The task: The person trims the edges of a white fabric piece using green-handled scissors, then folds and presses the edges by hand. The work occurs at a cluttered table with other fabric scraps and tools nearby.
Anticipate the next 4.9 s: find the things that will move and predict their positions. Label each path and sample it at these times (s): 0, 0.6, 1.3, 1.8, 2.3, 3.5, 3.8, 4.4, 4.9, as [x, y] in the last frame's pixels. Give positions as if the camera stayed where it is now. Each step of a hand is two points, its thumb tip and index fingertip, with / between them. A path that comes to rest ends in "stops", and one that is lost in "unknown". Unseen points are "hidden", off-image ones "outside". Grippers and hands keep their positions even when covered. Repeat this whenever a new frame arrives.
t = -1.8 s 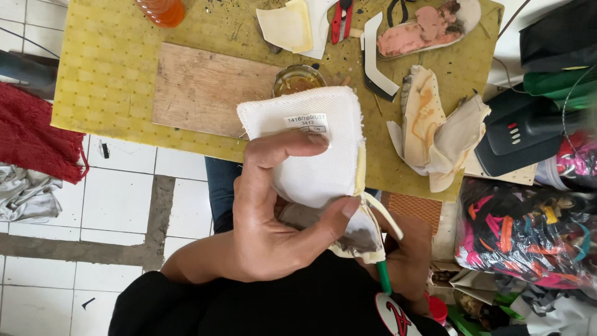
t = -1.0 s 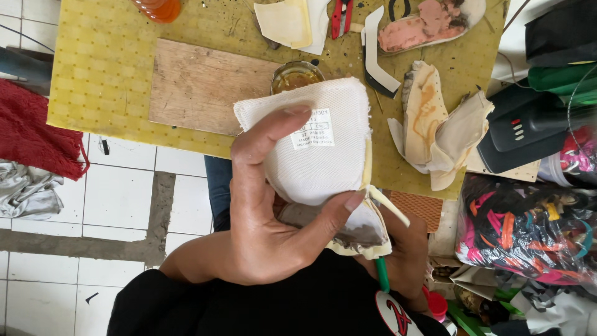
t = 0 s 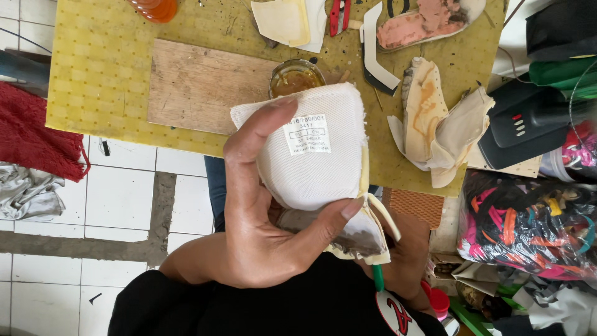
white fabric shoe upper piece: [315, 163] [310, 153] [306, 154] [295, 169] [300, 225] [316, 265] [315, 263] [311, 235] [323, 244]
scissors with green and red handles: [378, 274] [375, 274] [371, 229] [371, 227] [382, 231] [389, 248] [389, 248] [392, 248] [383, 277]
left hand: [352, 199]/[284, 111] [350, 197]/[322, 173] [346, 196]/[261, 150] [339, 189]/[243, 107] [327, 223]/[333, 211] [343, 223]/[348, 238] [338, 221]/[346, 235] [342, 213]/[346, 211] [336, 224]/[347, 212]
right hand: [350, 240]/[358, 209] [348, 236]/[358, 228] [355, 215]/[369, 214] [349, 217]/[371, 210] [358, 224]/[368, 218] [355, 251]/[381, 251] [355, 253]/[377, 250] [366, 261]/[360, 237] [350, 245]/[376, 242]

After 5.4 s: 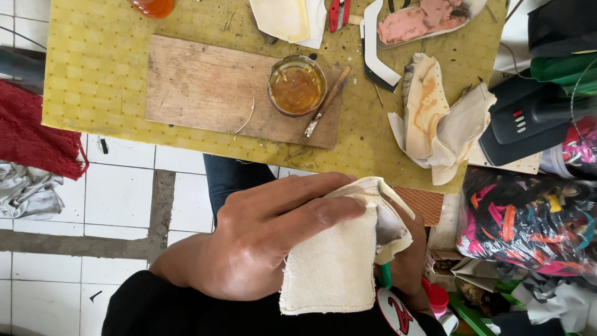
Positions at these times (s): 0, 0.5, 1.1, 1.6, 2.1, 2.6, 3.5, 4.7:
white fabric shoe upper piece: [340, 247] [343, 247] [347, 248] [345, 250] [344, 249] [342, 251] [330, 215] [326, 160]
scissors with green and red handles: [385, 273] [380, 274] [384, 276] [383, 276] [382, 275] [381, 274] [444, 225] [447, 158]
left hand: [342, 242]/[357, 206] [347, 239]/[360, 205] [350, 237]/[362, 205] [351, 235]/[362, 207] [349, 236]/[360, 206] [348, 240]/[359, 209] [318, 233]/[314, 209] [327, 189]/[319, 171]
right hand: [361, 233]/[369, 196] [363, 228]/[394, 242] [383, 217]/[384, 221] [366, 227]/[373, 202] [385, 265]/[376, 199] [367, 232]/[396, 236] [382, 218]/[402, 190] [367, 181]/[414, 150]

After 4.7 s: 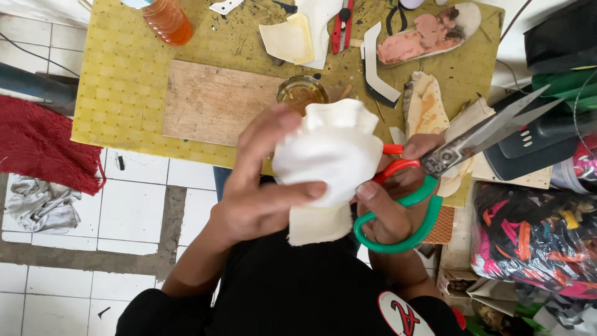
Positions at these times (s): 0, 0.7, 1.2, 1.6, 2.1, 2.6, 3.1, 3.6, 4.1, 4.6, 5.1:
white fabric shoe upper piece: [326, 166] [335, 140] [346, 166] [322, 176] [329, 193] [327, 195] [322, 193] [320, 185] [299, 161] [291, 156] [298, 165]
scissors with green and red handles: [437, 163] [416, 171] [425, 175] [404, 185] [440, 174] [423, 189] [426, 167] [404, 191] [372, 197] [363, 202] [371, 214]
left hand: [328, 194]/[319, 175] [325, 172]/[303, 146] [333, 177]/[278, 150] [321, 171]/[318, 155] [337, 188]/[338, 170] [335, 188]/[341, 170] [334, 181]/[335, 165] [334, 176]/[333, 161] [288, 144]/[271, 129] [277, 152]/[260, 140] [290, 160]/[274, 139]
right hand: [364, 186]/[407, 157] [347, 177]/[397, 155] [357, 173]/[410, 143] [345, 211]/[412, 160] [371, 184]/[424, 150] [355, 194]/[427, 163] [356, 186]/[482, 150] [350, 179]/[424, 159] [347, 230]/[368, 169] [332, 236]/[361, 186] [368, 247]/[347, 199]

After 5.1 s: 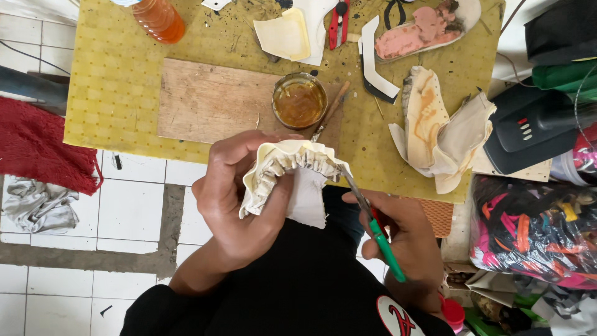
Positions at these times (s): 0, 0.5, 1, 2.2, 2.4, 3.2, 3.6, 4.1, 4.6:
white fabric shoe upper piece: [294, 170] [294, 172] [296, 169] [307, 190] [310, 190] [316, 186] [328, 191] stops
scissors with green and red handles: [369, 217] [371, 218] [370, 221] [375, 229] [375, 227] [375, 224] [380, 225] [381, 225] [388, 221]
left hand: [285, 165]/[268, 145] [297, 166]/[274, 131] [298, 164]/[272, 126] [317, 184]/[294, 135] [320, 184]/[295, 133] [331, 182]/[305, 127] [344, 195]/[323, 136] [350, 196]/[340, 140] [340, 193]/[342, 156]
right hand: [367, 251]/[346, 201] [375, 253]/[343, 210] [364, 256]/[347, 211] [353, 259]/[367, 207] [351, 256]/[369, 201] [351, 254]/[368, 198] [355, 253]/[373, 201] [356, 257]/[378, 195] [355, 251]/[384, 197]

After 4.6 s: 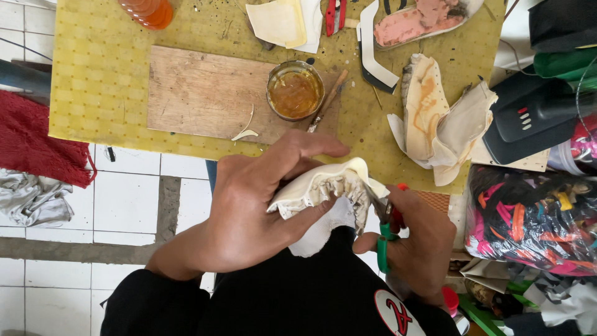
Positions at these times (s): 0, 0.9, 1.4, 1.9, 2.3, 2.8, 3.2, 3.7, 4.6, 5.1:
white fabric shoe upper piece: [326, 191] [328, 204] [332, 214] [335, 220] [332, 221] [328, 227] [328, 229] [321, 234] [322, 241] [320, 248]
scissors with green and red handles: [385, 217] [391, 223] [390, 226] [390, 228] [395, 230] [393, 231] [395, 231] [401, 230] [397, 229] [402, 231]
left hand: [336, 191]/[338, 152] [336, 200]/[344, 179] [341, 216]/[357, 190] [349, 224]/[366, 192] [334, 222]/[363, 197] [342, 229]/[366, 205] [342, 232]/[365, 206] [331, 230]/[355, 214] [340, 229]/[326, 229] [338, 232]/[303, 221]
right hand: [352, 247]/[382, 191] [356, 247]/[383, 198] [357, 255]/[383, 199] [356, 258]/[381, 203] [361, 254]/[385, 200] [361, 264]/[382, 200] [363, 261]/[387, 203] [366, 252]/[393, 205] [366, 259]/[389, 205] [369, 252]/[390, 205]

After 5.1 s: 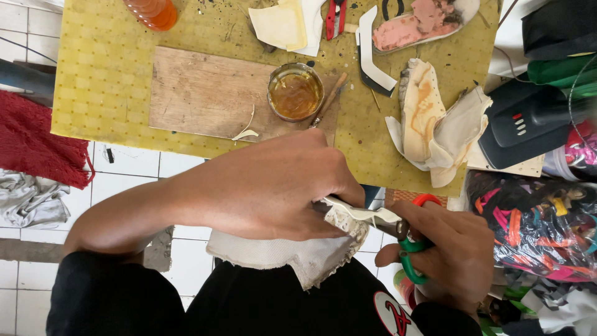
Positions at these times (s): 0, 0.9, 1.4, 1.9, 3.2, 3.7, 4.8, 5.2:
white fabric shoe upper piece: [322, 241] [330, 248] [332, 250] [347, 235] [283, 209] [295, 212] [304, 221] [305, 220]
scissors with green and red handles: [401, 229] [402, 227] [401, 229] [429, 230] [371, 216] [381, 223] [388, 228] [391, 227]
left hand: [340, 226]/[306, 214] [345, 220]/[319, 218] [355, 232]/[329, 220] [321, 213]/[370, 219] [305, 213]/[319, 183] [311, 218]/[338, 189] [324, 205]/[339, 200] [282, 198]/[338, 198]
right hand: [369, 250]/[390, 203] [371, 261]/[392, 201] [368, 246]/[391, 204] [417, 263]/[397, 209] [339, 236]/[371, 184] [352, 240]/[381, 191] [358, 242]/[388, 195] [364, 241]/[390, 194]

